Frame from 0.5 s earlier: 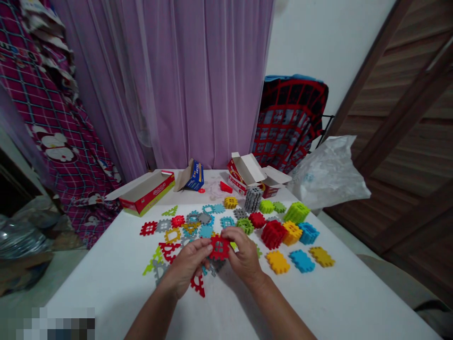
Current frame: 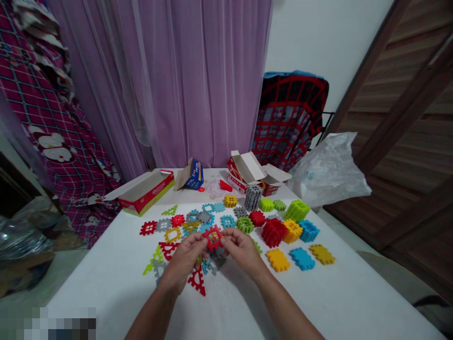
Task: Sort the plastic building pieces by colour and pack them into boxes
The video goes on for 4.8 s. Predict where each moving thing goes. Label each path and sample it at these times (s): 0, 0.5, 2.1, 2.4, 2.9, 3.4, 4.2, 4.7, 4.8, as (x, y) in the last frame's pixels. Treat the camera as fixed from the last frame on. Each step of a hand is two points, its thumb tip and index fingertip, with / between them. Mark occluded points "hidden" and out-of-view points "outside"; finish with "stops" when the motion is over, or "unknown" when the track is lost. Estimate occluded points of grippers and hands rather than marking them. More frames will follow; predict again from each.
red square window tile: (214, 238) (212, 236) (278, 224) stops
red square window tile: (148, 228) (148, 228) (148, 228) (148, 228) (148, 228) (148, 228) (153, 223) (204, 232) (210, 238)
right hand: (217, 239)/(219, 238) (215, 248)/(219, 230) (279, 230)/(286, 227) (280, 231)/(287, 225) (279, 232)/(286, 225) (282, 226)/(285, 221) (280, 223)/(276, 218) (249, 236)/(244, 226) (236, 245)/(232, 228)

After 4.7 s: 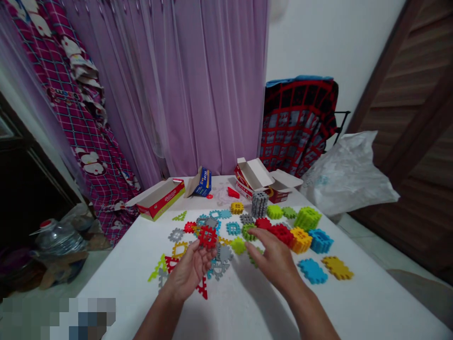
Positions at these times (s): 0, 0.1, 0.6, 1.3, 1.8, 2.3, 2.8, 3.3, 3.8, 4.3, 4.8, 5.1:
red square window tile: (207, 236) (213, 242) (218, 250) (226, 252) (226, 255) (213, 239) (217, 243) (293, 226) (283, 231) stops
left hand: (202, 239)/(206, 243) (208, 245)/(213, 248) (211, 251)/(220, 248) (221, 255)/(222, 254) (222, 261)/(223, 263) (218, 248)/(217, 245) (218, 249)/(220, 252) (219, 248)/(219, 251) (214, 245)/(212, 245) (212, 243)/(210, 244) (208, 243)/(206, 243) (208, 243)/(206, 243)
right hand: (250, 242)/(246, 232) (238, 250)/(235, 234) (225, 262)/(222, 238) (233, 253)/(228, 253) (234, 251)/(223, 245) (225, 253)/(226, 237) (225, 252)/(227, 244) (295, 232)/(303, 233) (288, 236)/(295, 238) (287, 237)/(294, 238) (291, 252)/(286, 263) (300, 241)/(296, 240)

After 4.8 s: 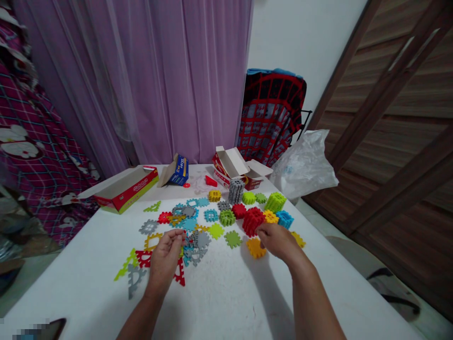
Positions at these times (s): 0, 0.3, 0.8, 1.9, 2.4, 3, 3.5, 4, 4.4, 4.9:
red triangular tile: (180, 273) (180, 273) (180, 273) (180, 273) (180, 273) (180, 273) (173, 253) hidden hidden hidden
left hand: (185, 232)/(182, 233) (185, 233)/(182, 233) (184, 233)/(182, 233) (183, 232)/(181, 232) (158, 228)/(158, 226) (138, 239)/(141, 234) (176, 255)/(171, 237) (168, 247)/(165, 234) (181, 273)/(178, 249) (183, 220)/(187, 208)
right hand: (262, 233)/(257, 243) (269, 222)/(266, 222) (256, 220)/(263, 210) (257, 222)/(261, 214) (260, 221)/(263, 213) (237, 230)/(235, 229) (186, 263)/(180, 250) (205, 244)/(198, 243) (208, 242)/(200, 241) (209, 238)/(203, 239)

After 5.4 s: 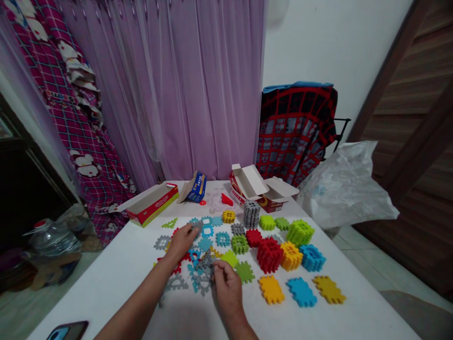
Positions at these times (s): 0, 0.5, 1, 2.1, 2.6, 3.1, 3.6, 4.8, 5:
grey solid square tile: (196, 228) (206, 265) (203, 272) (202, 286) (222, 279) (218, 273) (206, 264) (213, 266) (220, 267)
grey solid square tile: (208, 260) hidden hidden (211, 263) (211, 263) (211, 263) hidden (217, 270) (225, 272)
left hand: (199, 230)/(200, 229) (205, 263)/(204, 254) (201, 284)/(201, 260) (197, 297)/(198, 274) (200, 281)/(213, 268) (199, 271)/(202, 260) (202, 278)/(203, 264) (197, 274)/(203, 265) (200, 273)/(207, 262)
right hand: (215, 264)/(211, 264) (212, 269)/(213, 263) (211, 277)/(211, 272) (215, 293)/(214, 281) (233, 281)/(232, 276) (230, 274)/(231, 273) (220, 266)/(219, 264) (222, 269)/(228, 257) unknown

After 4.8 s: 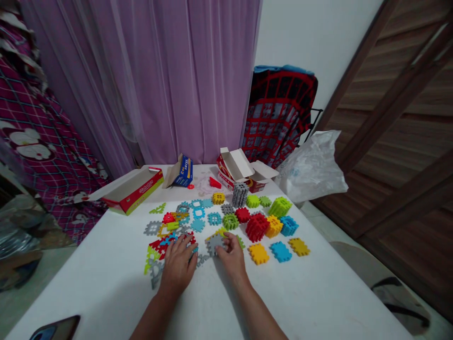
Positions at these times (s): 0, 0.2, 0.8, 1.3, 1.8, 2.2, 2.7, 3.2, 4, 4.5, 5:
grey solid square tile: (215, 244) (223, 243) (251, 240) (241, 245) (231, 241) (223, 248) (235, 240) stops
grey solid square tile: (213, 246) (221, 247) (248, 251) (239, 254) (229, 250) (223, 252) hidden hidden hidden hidden hidden
lime solid square tile: (222, 232) (222, 232) (222, 232) (213, 233) (191, 231) stops
green solid square tile: (239, 243) (238, 242) (236, 240) (224, 245) (212, 246) hidden hidden hidden hidden (215, 242) (218, 237)
left hand: (193, 253)/(198, 245) (196, 252)/(201, 241) (234, 258)/(238, 246) (225, 257)/(230, 248) (204, 251)/(204, 242) (220, 260)/(220, 239) (221, 259)/(221, 243) (231, 249)/(229, 232) (231, 249)/(228, 234) (213, 250)/(213, 234) (213, 247)/(211, 230)

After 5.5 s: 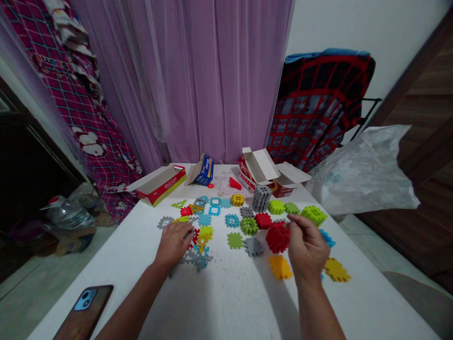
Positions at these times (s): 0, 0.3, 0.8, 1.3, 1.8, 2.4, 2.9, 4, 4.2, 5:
light blue solid square tile: (205, 219) (205, 219) (205, 219) (217, 226) (219, 225) (221, 200) (225, 200) (219, 202) (219, 202) (224, 202)
left hand: (191, 234)/(195, 230) (201, 224)/(206, 217) (202, 226)/(204, 215) (215, 234)/(215, 219) (218, 231)/(217, 217) (219, 206)/(218, 193) (224, 207)/(223, 193) (213, 212)/(214, 199) (216, 207)/(216, 197) (223, 208)/(223, 195)
right hand: (292, 222)/(288, 218) (298, 225)/(293, 219) (323, 225)/(318, 219) (380, 234)/(376, 227) (360, 229)/(355, 221) (355, 228)/(349, 222) (343, 225)/(339, 220) (339, 224)/(335, 221) (335, 224)/(333, 220) (329, 224)/(326, 219)

